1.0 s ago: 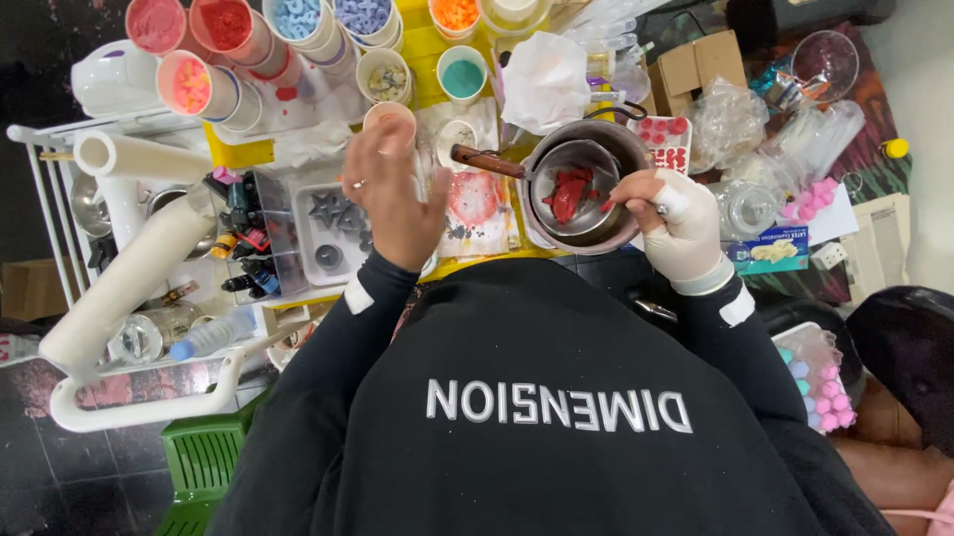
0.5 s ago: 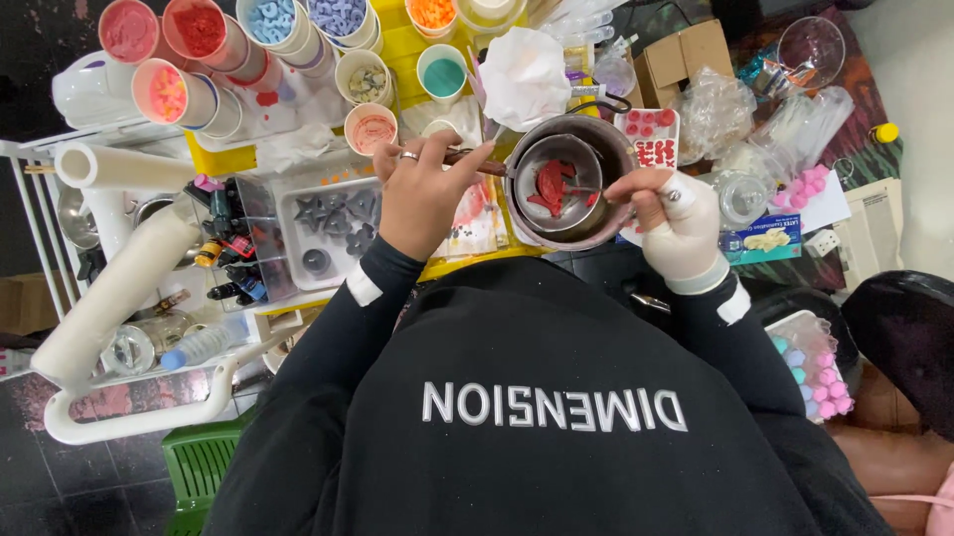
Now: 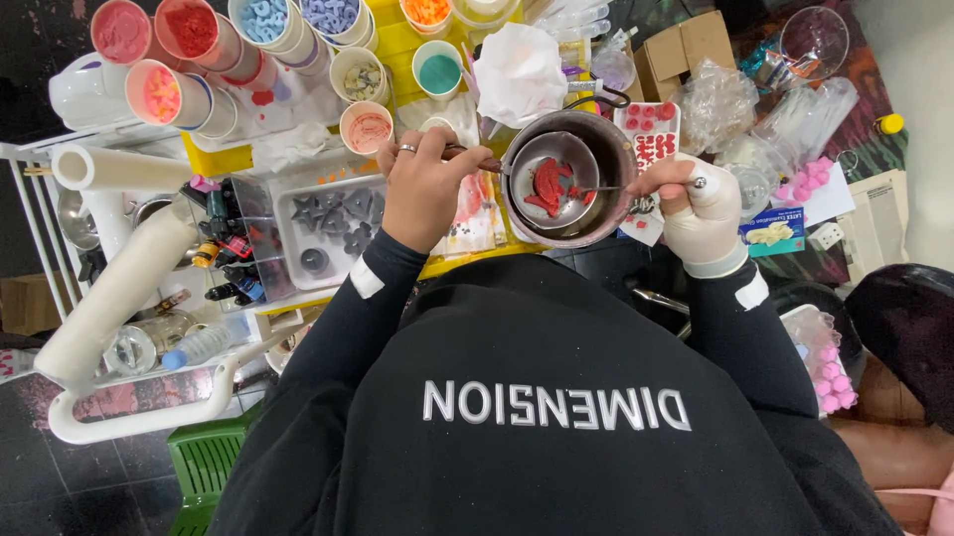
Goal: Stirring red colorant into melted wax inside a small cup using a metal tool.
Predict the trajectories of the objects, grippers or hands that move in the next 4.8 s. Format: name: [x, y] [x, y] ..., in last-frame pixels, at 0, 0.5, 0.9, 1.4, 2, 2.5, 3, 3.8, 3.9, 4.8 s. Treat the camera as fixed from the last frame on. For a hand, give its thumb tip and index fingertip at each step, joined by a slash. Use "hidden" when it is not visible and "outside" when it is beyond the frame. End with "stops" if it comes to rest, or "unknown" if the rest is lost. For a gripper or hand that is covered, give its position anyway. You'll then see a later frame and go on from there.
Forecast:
thin metal stirring tool: [626, 188] [618, 194] [575, 189] [593, 190] [617, 161] [606, 165] [626, 162] [616, 162] [616, 161] [609, 195]
right hand: [663, 191]/[649, 190] [652, 186]/[631, 190] [598, 197]/[588, 201] [624, 194]/[614, 207] [656, 151]/[645, 155] [641, 152]/[635, 157] [667, 157]/[665, 155] [637, 135]/[640, 132] [640, 132]/[646, 131] [618, 194]/[619, 192]

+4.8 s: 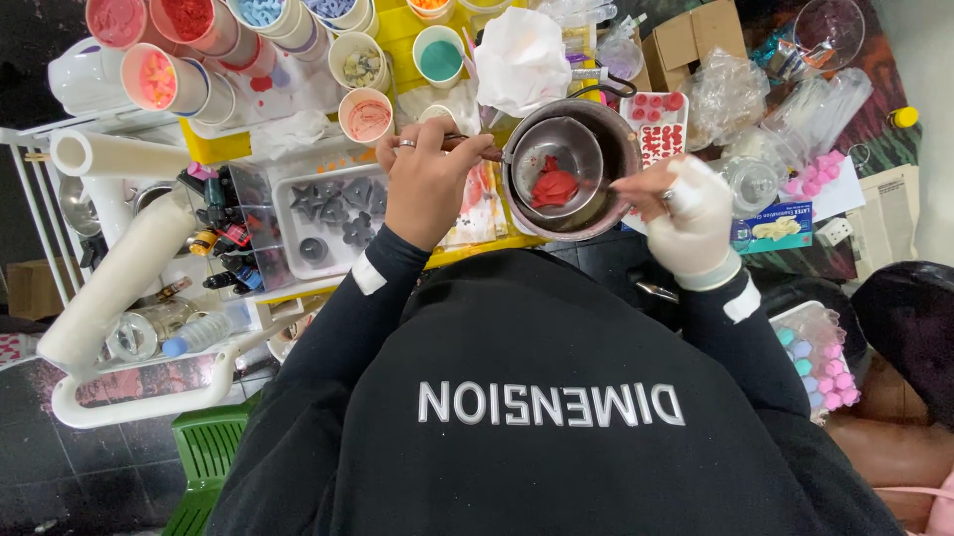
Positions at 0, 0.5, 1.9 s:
thin metal stirring tool: [614, 189] [584, 166] [611, 152]
right hand: [623, 189]/[625, 186] [585, 172]/[581, 167] [643, 139]/[644, 115]

